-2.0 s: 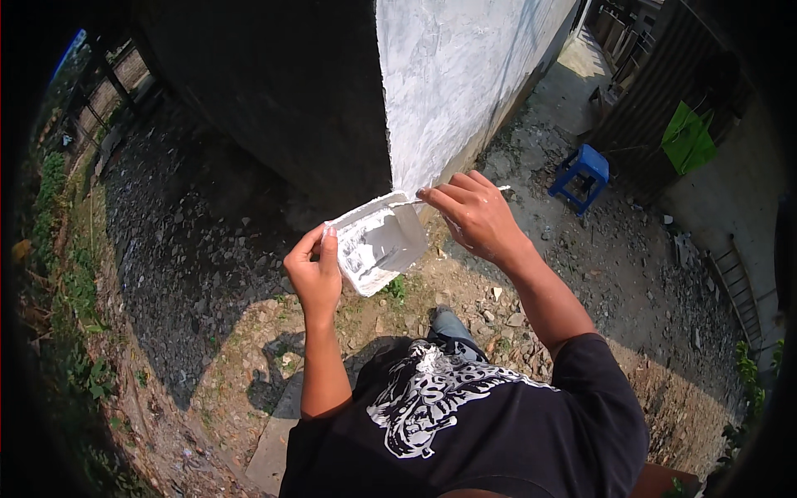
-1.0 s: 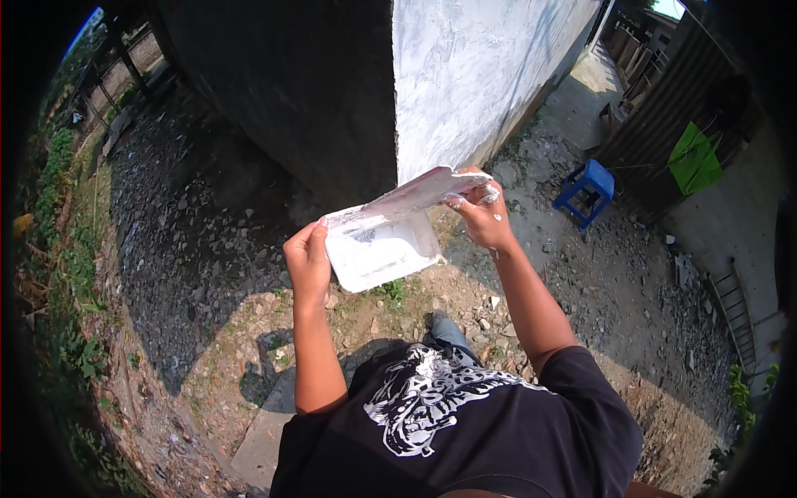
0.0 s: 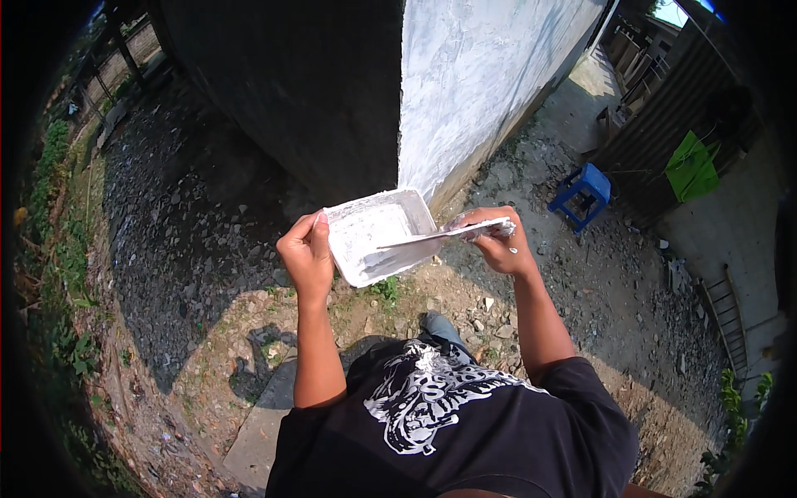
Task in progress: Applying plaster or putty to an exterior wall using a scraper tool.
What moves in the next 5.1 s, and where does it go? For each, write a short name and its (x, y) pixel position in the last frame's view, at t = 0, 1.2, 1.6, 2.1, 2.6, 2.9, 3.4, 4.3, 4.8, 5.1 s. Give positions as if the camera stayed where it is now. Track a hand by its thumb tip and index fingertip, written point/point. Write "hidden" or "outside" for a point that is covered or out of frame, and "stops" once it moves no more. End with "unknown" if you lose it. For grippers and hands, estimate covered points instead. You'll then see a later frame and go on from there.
white plastic putty tray: (379, 237) (356, 229) (351, 235) (354, 225) (369, 227) (384, 253) (391, 262) (401, 265) (421, 232) (439, 225)
putty-covered red scraper: (430, 243) (432, 207) (421, 217) (414, 223) (471, 212) (471, 231) (452, 206) (453, 195) (473, 207) (483, 202)
left hand: (323, 215)/(327, 214) (305, 218)/(307, 214) (310, 224)/(306, 220) (324, 224)/(321, 219) (333, 234)/(329, 228) (353, 253)/(350, 248) (368, 259)/(364, 256) (382, 262)/(377, 261) (402, 233)/(397, 231) (416, 224)/(413, 224)
right hand: (471, 235)/(460, 225) (449, 221)/(453, 209) (437, 232)/(438, 225) (436, 233)/(434, 227) (484, 228)/(478, 223) (473, 242)/(471, 239) (450, 213)/(446, 215) (450, 204)/(448, 205) (479, 217)/(475, 215) (488, 210)/(487, 210)

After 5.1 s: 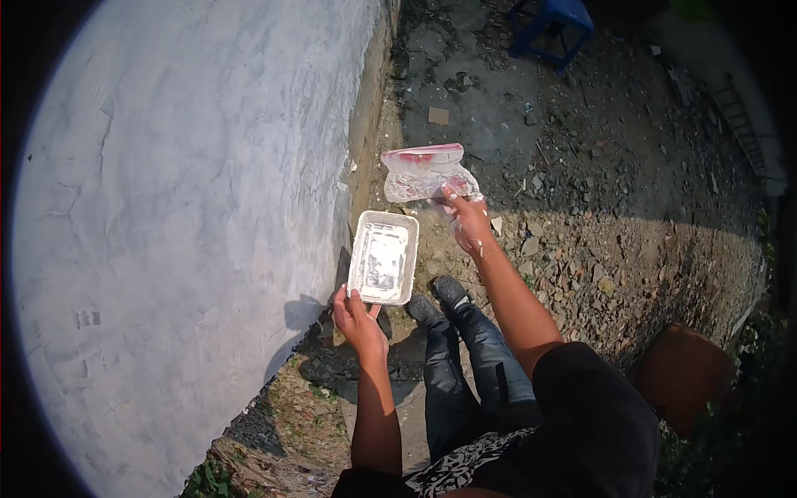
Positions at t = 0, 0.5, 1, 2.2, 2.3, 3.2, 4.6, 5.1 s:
white plastic putty tray: (382, 258) (388, 241) (394, 256) (369, 290) (371, 281) (382, 300) (390, 316) (390, 317)
putty-covered red scraper: (427, 173) (463, 157) (401, 173) (363, 190) (377, 157) (335, 184) (368, 168) (369, 181)
left hand: (351, 294)/(346, 285) (352, 271)/(346, 258) (349, 286)/(347, 280) (346, 314)/(344, 310) (347, 309)/(345, 305) (359, 326)/(356, 321) (372, 344)/(368, 340) (374, 346)/(370, 341)
right hand: (444, 188)/(441, 179) (486, 160)/(482, 153) (395, 170)/(394, 165) (376, 193)/(364, 183) (380, 165)/(375, 160) (349, 197)/(336, 177) (366, 186)/(361, 176) (373, 204)/(358, 184)

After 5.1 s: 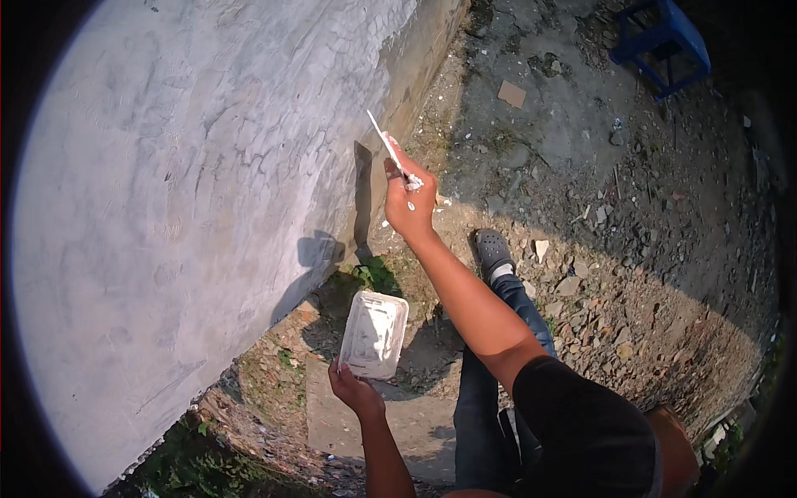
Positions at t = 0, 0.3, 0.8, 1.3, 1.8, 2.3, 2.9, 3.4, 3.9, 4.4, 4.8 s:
white plastic putty tray: (374, 335) (359, 330) (362, 316) (350, 320) (340, 323) (334, 328) (365, 313) (356, 302) (346, 322) (343, 353) (340, 374)
putty-covered red scraper: (392, 152) (334, 223) (329, 219) (387, 101) (394, 165) (378, 200) (393, 160) (350, 205) (366, 172) (357, 186) (368, 184)
left hand: (341, 366)/(340, 357) (329, 362)/(328, 352) (331, 340)/(331, 330) unknown
right hand: (389, 188)/(374, 152) (364, 237)/(336, 209) (362, 235)/(335, 207) (397, 119)/(387, 92) (402, 186)/(386, 160) (388, 209)/(378, 192) (393, 193)/(381, 166) (374, 230)/(352, 203) (374, 199)/(366, 168) (361, 213)/(352, 190) (366, 220)/(360, 192)

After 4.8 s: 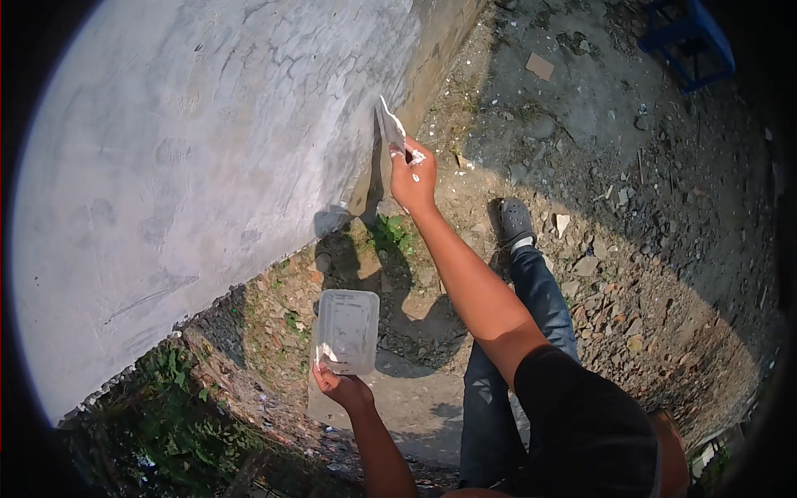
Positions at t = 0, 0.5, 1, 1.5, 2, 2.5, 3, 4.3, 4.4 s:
white plastic putty tray: (346, 332) (344, 333) (333, 322) (349, 315) (366, 293) (342, 312) outside hidden hidden
putty-covered red scraper: (394, 128) (401, 131) (345, 219) (371, 138) (422, 101) (369, 185) hidden hidden hidden
left hand: (321, 364)/(319, 355) (317, 367)/(318, 355) (313, 353)/(313, 344) (324, 341)/(326, 330) (334, 320)/(335, 308) (289, 350)/(294, 328) (144, 494)/(136, 478) unknown
right hand: (389, 164)/(384, 136) (402, 147)/(398, 137) (367, 231)/(350, 206) (373, 163)/(372, 140) (420, 116)/(418, 102) (387, 194)/(383, 179) unknown

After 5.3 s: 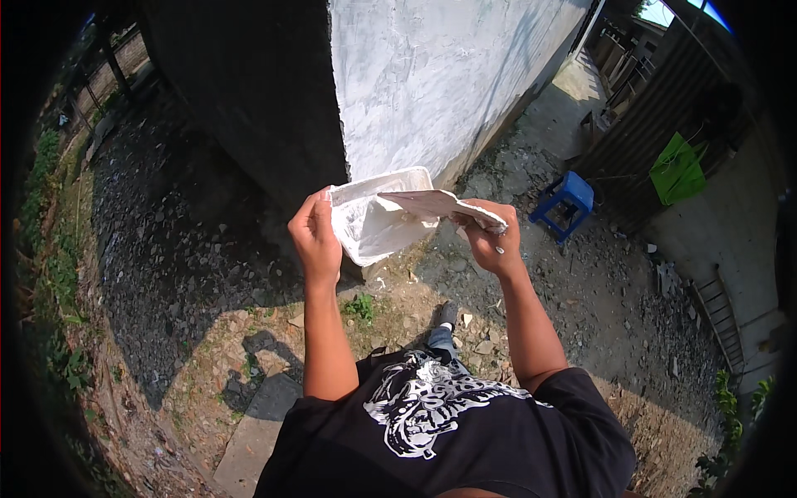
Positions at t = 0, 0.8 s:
putty-covered red scraper: (438, 207) (474, 195)
right hand: (468, 223)/(452, 211) (488, 213)/(489, 199)

